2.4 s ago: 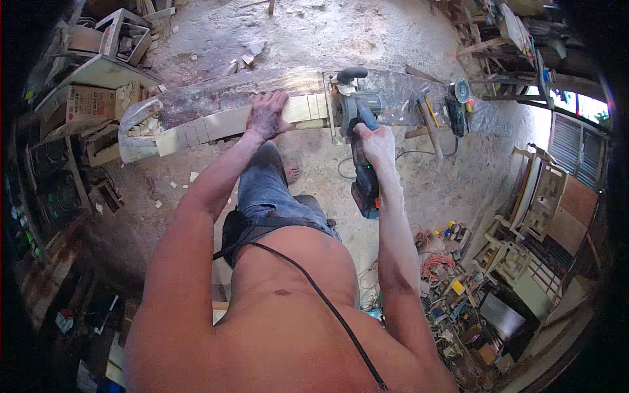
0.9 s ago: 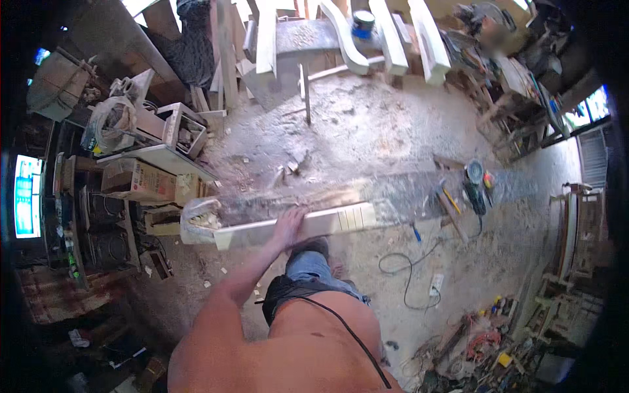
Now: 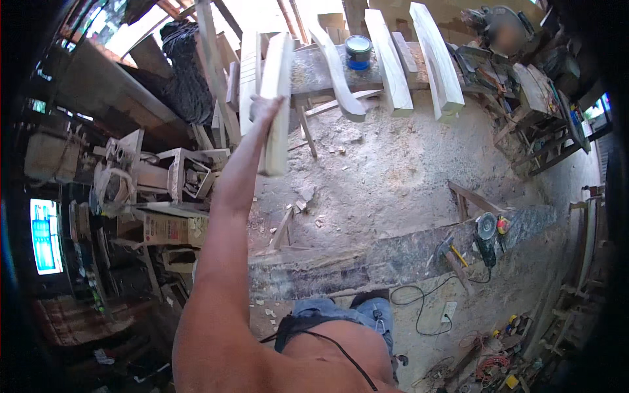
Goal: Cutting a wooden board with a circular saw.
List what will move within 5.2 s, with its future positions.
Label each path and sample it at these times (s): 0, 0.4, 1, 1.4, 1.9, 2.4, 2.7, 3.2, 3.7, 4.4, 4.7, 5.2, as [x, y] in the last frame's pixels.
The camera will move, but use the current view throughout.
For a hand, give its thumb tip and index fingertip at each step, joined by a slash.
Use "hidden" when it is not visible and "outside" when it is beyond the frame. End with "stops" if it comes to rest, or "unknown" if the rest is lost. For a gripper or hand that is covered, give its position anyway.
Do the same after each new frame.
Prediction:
cordless circular saw: hidden [407, 363] [411, 354] [404, 352] [404, 358] [411, 360] [401, 327] [386, 311] [384, 309] [385, 294] [385, 284] [405, 317]
curved pale wooden board: [275, 103] [267, 78] [272, 83] [272, 83] [272, 83] [272, 83] hidden hidden hidden hidden hidden hidden
curved pale wooden board: [389, 61] [389, 61] [387, 62] [398, 84] [354, 234] [325, 271] [315, 269] [304, 272] [298, 274] [299, 274] [298, 276] [305, 266]
left hand: [283, 98]/[257, 98] [275, 98]/[263, 86] [401, 78]/[363, 69] [406, 107]/[403, 109] [310, 283]/[306, 257] [265, 294]/[263, 265] [280, 274]/[277, 252] [325, 273]/[319, 255] [327, 274]/[320, 256] [330, 278]/[322, 260] [327, 280]/[321, 262] [326, 271]/[325, 253]
right hand: [402, 354]/[397, 359] [408, 361]/[404, 365] [413, 355]/[412, 359] [405, 354]/[403, 358] [407, 355]/[404, 360] [410, 361]/[410, 364] [398, 333]/[404, 331] [379, 312]/[385, 316] [382, 309]/[386, 317] [381, 295]/[389, 303] [381, 284]/[390, 289] [409, 320]/[409, 321]

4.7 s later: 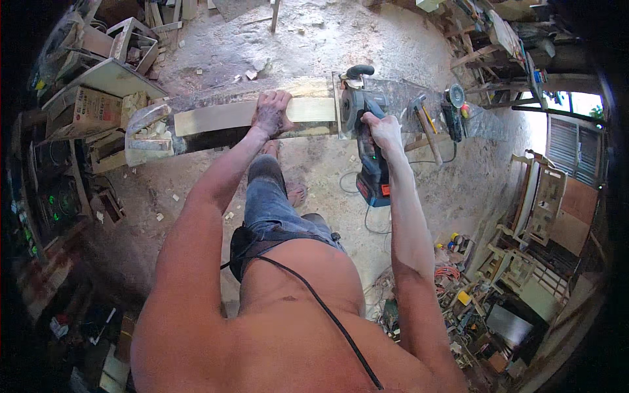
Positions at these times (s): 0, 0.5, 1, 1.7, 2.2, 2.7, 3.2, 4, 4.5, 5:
cordless circular saw: [366, 120] [405, 137] [378, 156] [372, 151] [374, 135] [376, 109] [406, 159] [358, 155] [356, 145] [356, 125]
curved pale wooden board: [260, 111] [271, 99] [273, 106] [267, 111] [264, 112] [261, 112] [272, 98] [262, 113] stops
left hand: [292, 122]/[289, 98] [296, 105]/[290, 94] [292, 113]/[289, 92] [287, 119]/[287, 98] [289, 120]/[289, 99] [289, 120]/[288, 99] [296, 104]/[287, 86] [290, 122]/[289, 96] [293, 126]/[290, 98] [296, 128]/[290, 102]
right hand: [363, 115]/[369, 129] [412, 138]/[408, 146] [382, 156]/[378, 166] [370, 150]/[373, 165] [374, 133]/[380, 149] [378, 103]/[383, 118] [406, 161]/[402, 172] [355, 156]/[360, 172] [353, 149]/[355, 163] [353, 126]/[359, 139]

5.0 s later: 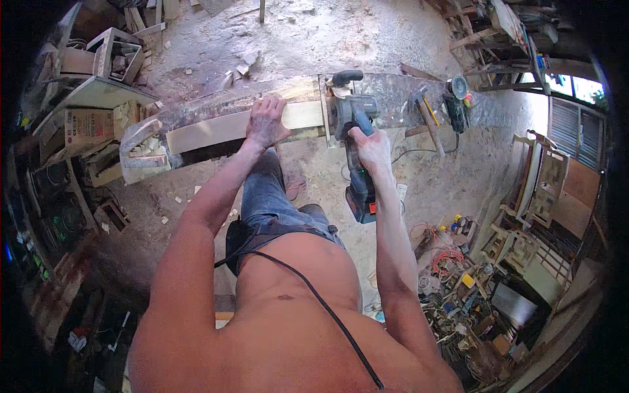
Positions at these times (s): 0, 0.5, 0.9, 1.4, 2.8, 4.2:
cordless circular saw: [355, 128] [412, 117] [397, 228] hidden [388, 219] [344, 159]
curved pale wooden board: [255, 122] [265, 108] [274, 102] [273, 118] [269, 107] [245, 116]
left hand: [293, 130]/[285, 104] [293, 113]/[281, 91] [295, 109]/[287, 93] [275, 124]/[277, 97] [288, 138]/[264, 118] [271, 119]/[265, 96]
right hand: [353, 130]/[358, 141] [417, 130]/[418, 141] [394, 230]/[392, 238] [346, 259]/[346, 261] [385, 224]/[386, 229] [336, 159]/[343, 174]

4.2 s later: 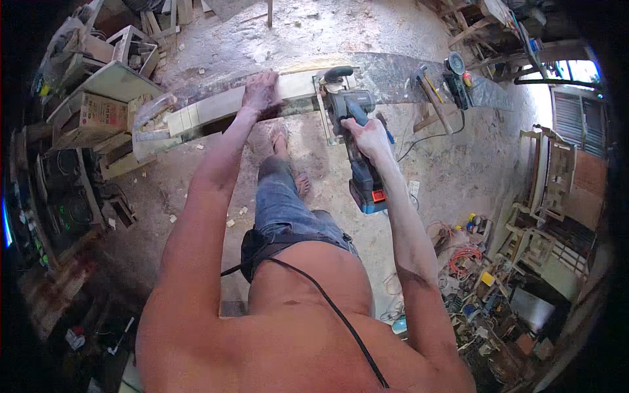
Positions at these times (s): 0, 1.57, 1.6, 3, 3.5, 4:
cordless circular saw: [354, 123] [347, 77] [349, 73] [358, 116] [357, 105] [355, 85]
right hand: [346, 121]/[354, 140] [342, 71]/[352, 84] [345, 65]/[354, 79] [354, 114]/[363, 131] [354, 102]/[363, 119] [350, 77]/[360, 93]

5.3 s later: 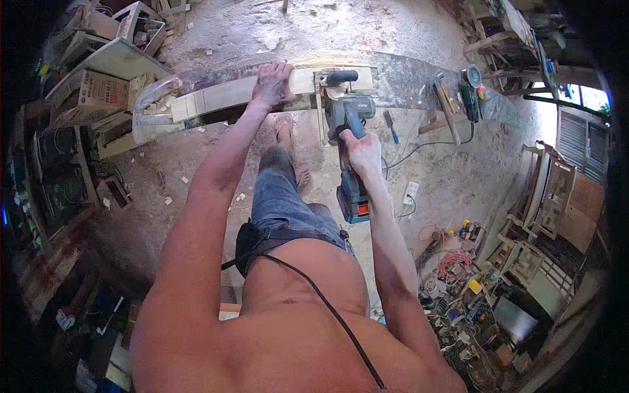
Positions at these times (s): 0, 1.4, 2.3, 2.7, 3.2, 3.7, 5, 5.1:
cordless circular saw: [349, 130] [360, 74] [382, 186] [356, 125] [355, 121] [354, 102] [395, 246] [386, 249]
curved pale wooden board: [269, 87] [270, 87] [273, 87] [269, 89] [267, 90] [267, 90] [274, 106] [273, 107]
left hand: [297, 94]/[290, 70] [306, 95]/[297, 70] [294, 93]/[287, 69] [297, 98]/[289, 72] [301, 97]/[292, 72] [299, 97]/[293, 72] [287, 118]/[293, 94] [288, 119]/[294, 95]
right hand: [345, 132]/[350, 145] [357, 65]/[364, 80] [381, 188]/[379, 199] [354, 124]/[359, 140] [352, 122]/[359, 136] [351, 101]/[357, 116] [395, 246]/[394, 251] [387, 257]/[387, 261]

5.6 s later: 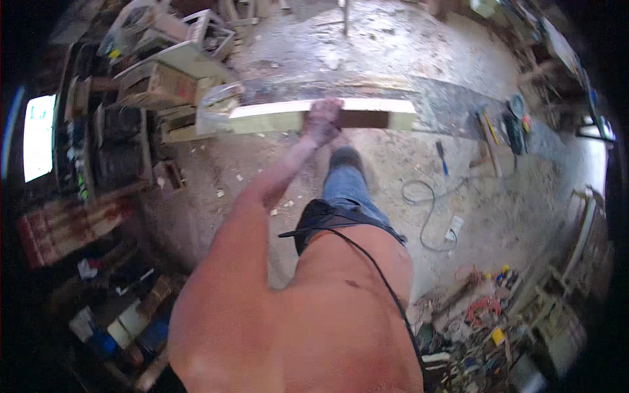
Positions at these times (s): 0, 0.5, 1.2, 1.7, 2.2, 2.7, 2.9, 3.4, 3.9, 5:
cordless circular saw: [405, 272] [397, 267] [374, 269] [353, 279] [368, 270] [387, 259] [386, 242] [352, 146] [350, 141] [354, 111]
curved pale wooden board: [322, 114] [327, 102] [327, 93] [334, 99] [342, 95] [337, 86] [335, 88] [335, 101] [330, 98] [327, 100]
left hand: [336, 122]/[341, 102] [297, 115]/[306, 86] [326, 111]/[327, 76] [332, 112]/[334, 90] [286, 111]/[285, 84] [284, 107]/[294, 87] [281, 102]/[288, 76] [299, 111]/[297, 87] [303, 108]/[300, 84] [310, 112]/[304, 87]

